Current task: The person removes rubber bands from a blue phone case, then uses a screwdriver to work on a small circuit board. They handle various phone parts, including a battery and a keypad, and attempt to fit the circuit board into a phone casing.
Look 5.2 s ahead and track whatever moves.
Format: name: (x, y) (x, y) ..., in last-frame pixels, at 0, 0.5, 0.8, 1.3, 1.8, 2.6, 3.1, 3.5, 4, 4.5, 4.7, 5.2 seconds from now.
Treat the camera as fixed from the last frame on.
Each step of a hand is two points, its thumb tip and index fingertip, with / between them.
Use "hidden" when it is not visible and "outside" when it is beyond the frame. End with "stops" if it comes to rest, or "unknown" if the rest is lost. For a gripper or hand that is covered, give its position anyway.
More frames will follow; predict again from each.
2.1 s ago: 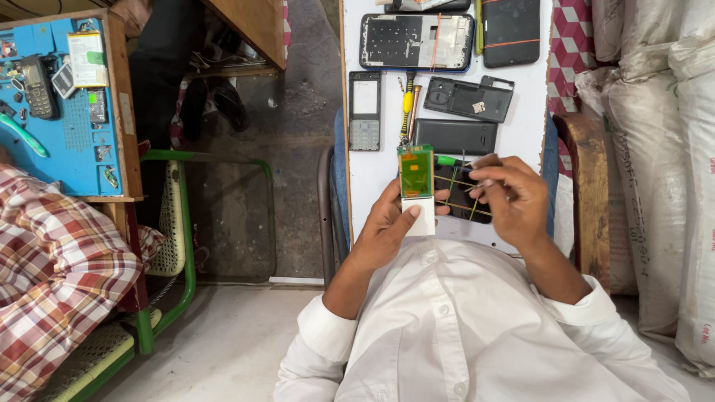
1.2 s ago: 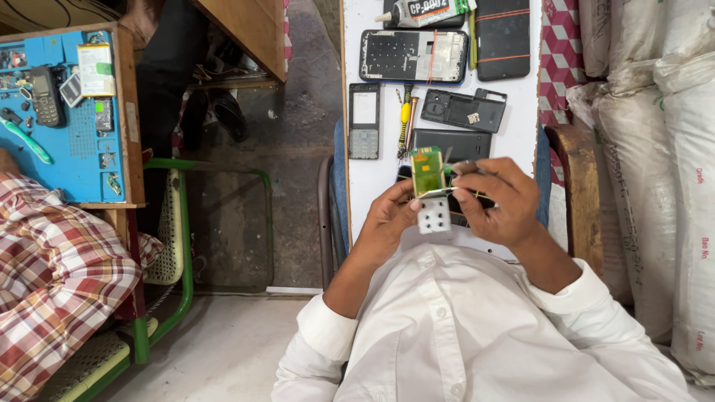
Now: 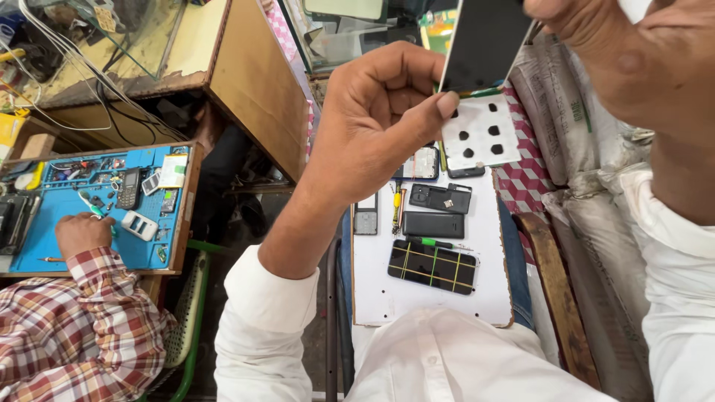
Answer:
green circuit board with attached display: (469, 89) (458, 92) (436, 116) (413, 243) (409, 242) (389, 234) (373, 239) (378, 236) (380, 235) (387, 248) (400, 255) (434, 259)
blue smartphone: (432, 267) (432, 267) (432, 267) (432, 267) (432, 267) (432, 267) (432, 267) (432, 267) (432, 267) (440, 258) (465, 257) (489, 230)
small silver metal pry tool: (464, 119) (491, 83) (517, 48) hidden hidden (486, 191) (479, 221) (490, 220) (477, 203) stops
yellow rubber band: (407, 261) (407, 261) (407, 261) (407, 261) (407, 261) (407, 261) (407, 261) (407, 261) (407, 261) (407, 261) (445, 256) (488, 221)
yellow rubber band: (456, 271) (456, 271) (456, 271) (456, 271) (456, 271) (456, 271) (456, 271) (456, 271) (456, 271) (468, 276) (497, 274) (494, 262)
green rubber band: (433, 267) (433, 267) (433, 267) (433, 267) (433, 267) (433, 267) (433, 267) (433, 267) (433, 267) (448, 267) (475, 268) (492, 250)
tan rubber band: (431, 256) (431, 256) (431, 256) (431, 256) (431, 256) (431, 256) (431, 256) (431, 256) (431, 256) (443, 255) (468, 254) (478, 238)
tan rubber band: (430, 276) (430, 276) (430, 276) (430, 276) (430, 276) (430, 276) (430, 276) (430, 276) (430, 276) (437, 275) (463, 274) (497, 239)
left hand: (450, 99)/(449, 93) (436, 103)/(438, 95) (420, 152)/(422, 129) (418, 269)/(416, 250) (412, 256)/(406, 248) (377, 236)/(378, 226) (360, 234)/(385, 223) (385, 237)/(388, 225) (392, 242)/(382, 224) (384, 265)/(378, 235) (394, 273)/(393, 242) (424, 273)/(428, 242)
right hand: (538, 64)/(542, 43) (504, 89)/(510, 60) (511, 106)/(519, 77) (476, 351)/(455, 344) (494, 327)/(471, 338) (466, 221)/(478, 207) (466, 255)/(476, 233) (486, 233)/(496, 213) (462, 248)/(475, 224) (455, 288)/(453, 237) (479, 289)/(480, 238) (511, 248)/(465, 227)

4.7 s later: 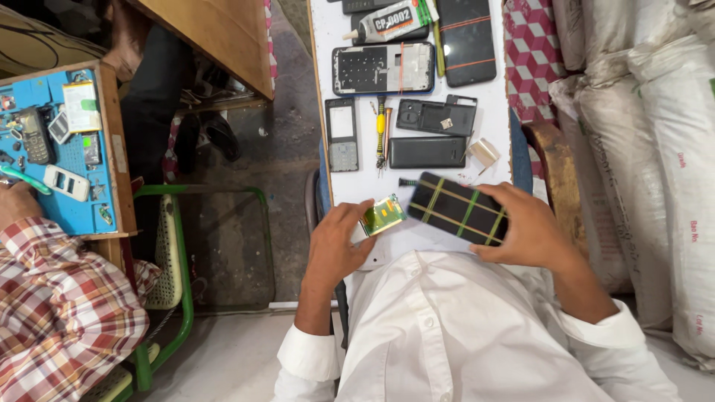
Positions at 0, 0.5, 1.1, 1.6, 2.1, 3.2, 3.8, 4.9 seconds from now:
green circuit board with attached display: (380, 216) (424, 218) (397, 195) (427, 211) (430, 211) (410, 212) stops
blue smartphone: (458, 210) (491, 185) (459, 187) (487, 186) (506, 178) (444, 176) (440, 182) (433, 192)
yellow rubber band: (432, 200) (490, 160) (439, 177) (470, 161) (505, 144) (430, 165) (427, 170) (415, 181)
yellow rubber band: (495, 226) (498, 220) (495, 215) (502, 217) (509, 220) (476, 209) (474, 211) (468, 221)
green rubber band: (467, 212) (491, 198) (469, 198) (486, 193) (505, 187) (457, 188) (455, 193) (444, 204)
tan rubber band: (460, 199) (477, 186) (465, 178) (476, 178) (488, 178) (454, 167) (450, 173) (440, 184)
tan rubber band: (454, 221) (499, 185) (447, 201) (482, 190) (521, 178) (433, 186) (429, 193) (425, 205)
left hand: (374, 237)/(371, 201) (410, 234)/(414, 199) (391, 212)/(385, 179) (416, 227)/(418, 196) (422, 232)/(421, 195) (437, 216)/(436, 199) (431, 212)/(429, 208) (394, 206)/(391, 168)
right hand: (474, 248)/(478, 187) (522, 216)/(461, 179) (452, 221)/(486, 167) (494, 219)/(476, 160) (558, 187)/(463, 172) (430, 214)/(476, 158) (430, 212)/(468, 164) (428, 237)/(448, 167)

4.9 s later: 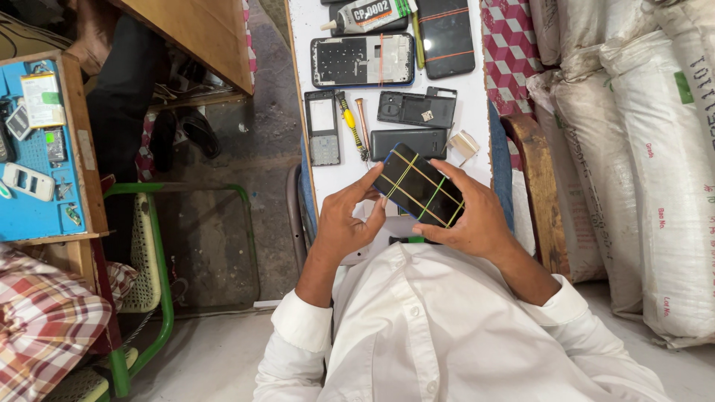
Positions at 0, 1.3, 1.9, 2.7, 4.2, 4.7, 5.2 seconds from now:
blue smartphone: (420, 186) (393, 203) (401, 217) (416, 218) (356, 193) (363, 186) (349, 195)
yellow rubber band: (402, 176) (371, 184) (397, 178) (426, 187) (449, 171) stops
yellow rubber band: (455, 214) (426, 230) (406, 251) hidden (377, 224) (391, 208) (358, 210)
green rubber band: (431, 199) (403, 214) (404, 225) hidden (360, 197) (366, 186) (345, 187)
tan rubber band: (427, 179) (400, 196) (415, 215) hidden hidden (370, 173) (360, 184)
tan rubber band: (412, 200) (385, 212) (393, 219) hidden hidden (356, 198) (337, 200)
left hand: (381, 201)/(378, 162) (329, 179)/(377, 146) (372, 196)/(423, 192) (445, 229)/(426, 169) (323, 171)/(356, 151) (330, 176)/(366, 145) (301, 171)/(359, 157)
right hand: (415, 232)/(435, 161) (392, 250)/(413, 170) (401, 186)/(403, 172) (436, 187)/(437, 179) (416, 245)/(417, 200) (418, 215)/(403, 199) (387, 223)/(387, 201)

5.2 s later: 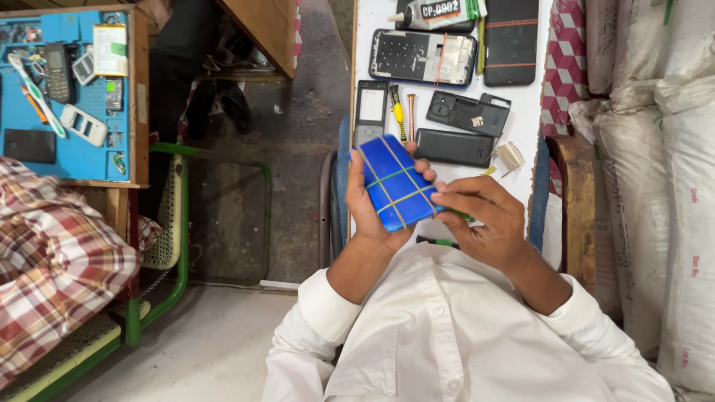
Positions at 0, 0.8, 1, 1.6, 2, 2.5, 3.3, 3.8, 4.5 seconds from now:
blue smartphone: (398, 183) (402, 185) (409, 185) (424, 190) (420, 182) (418, 181) (457, 195) (447, 190) (394, 179)
yellow rubber band: (406, 199) (409, 227) (415, 225) (432, 238) (437, 237) hidden hidden hidden hidden
green rubber band: (392, 176) (407, 188) (414, 188) (440, 181) (438, 173) (433, 176) (467, 197) (458, 198) hidden
tan rubber band: (408, 175) (416, 172) (421, 169) (429, 171) (432, 172) (428, 174) hidden hidden (406, 171)
tan rubber band: (382, 188) (395, 187) (403, 186) (425, 186) (422, 181) (413, 184) hidden hidden (384, 187)
left hand: (353, 153)/(411, 149) (354, 175)/(412, 134) (368, 173)/(427, 151) (403, 171)/(447, 169) (392, 165)/(432, 149) (380, 172)/(426, 142) (445, 175)/(486, 188) (435, 164)/(474, 178) (329, 160)/(380, 132)
right hand: (432, 216)/(437, 194) (428, 217)/(426, 216) (432, 218)/(433, 215) (443, 240)/(442, 233) (440, 250)/(457, 246) (508, 198)/(522, 197) (469, 208)/(469, 205) (450, 234)/(460, 221) (448, 261)/(466, 263)

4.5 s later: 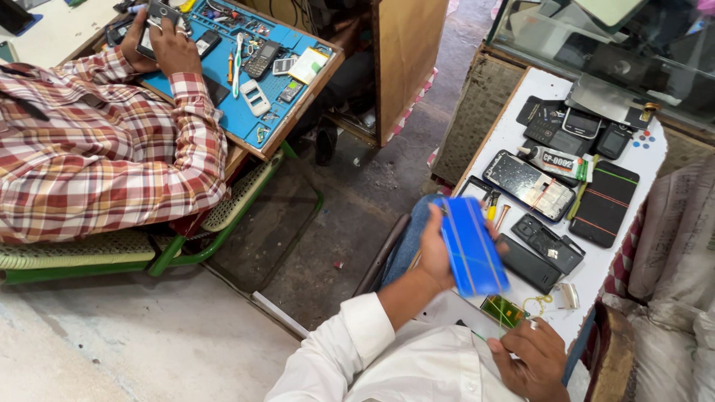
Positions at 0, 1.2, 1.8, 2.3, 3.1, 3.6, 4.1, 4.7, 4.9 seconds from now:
blue smartphone: (471, 246) (477, 268) (496, 303) (552, 292) (539, 297) stops
tan rubber band: (485, 245) (491, 245) (518, 249) (483, 275) (483, 297) (481, 303) (487, 290) (494, 275) (496, 275)
tan rubber band: (459, 247) (465, 267) (486, 306) (542, 288) (529, 285) (536, 288) (534, 277) (495, 278) (498, 277)
left hand: (427, 201)/(481, 204) (444, 223)/(478, 207) (500, 258)/(515, 246) (511, 285)/(499, 288) (494, 321)/(508, 295) (487, 315)/(503, 298) (490, 300)/(503, 294) (497, 276)/(508, 272) (495, 277)/(507, 267)
right hand: (488, 336)/(503, 346) (510, 310)/(515, 297) (496, 305)/(489, 299) (547, 302)/(549, 284) (525, 297)/(535, 288) (520, 300)/(538, 291) (512, 303)/(536, 289) (522, 306)/(542, 289) (522, 305)/(538, 287)

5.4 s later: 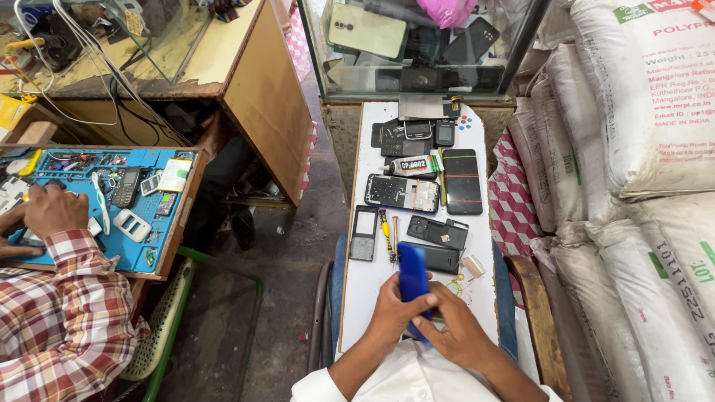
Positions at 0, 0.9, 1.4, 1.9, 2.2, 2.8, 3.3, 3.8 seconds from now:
blue smartphone: (414, 290) (411, 299) (385, 289) (373, 296) (380, 283) (379, 284) (388, 286) (393, 284)
small silver metal pry tool: (473, 266) (473, 266) (473, 266) (473, 266) (473, 266) (502, 273) (495, 263) (484, 266)
left hand: (435, 296)/(426, 278) (420, 304)/(433, 271) (386, 281)/(406, 263) (361, 281)/(395, 266) (360, 270)/(398, 259) (350, 277)/(394, 260) (365, 278)/(405, 264) (383, 284)/(412, 264)
right hand: (418, 319)/(416, 298) (436, 291)/(430, 277) (449, 238)/(448, 233) (499, 177)/(493, 167) (487, 274)/(490, 255) (490, 265)/(492, 258) (500, 262)/(503, 251) (490, 268)/(496, 258)

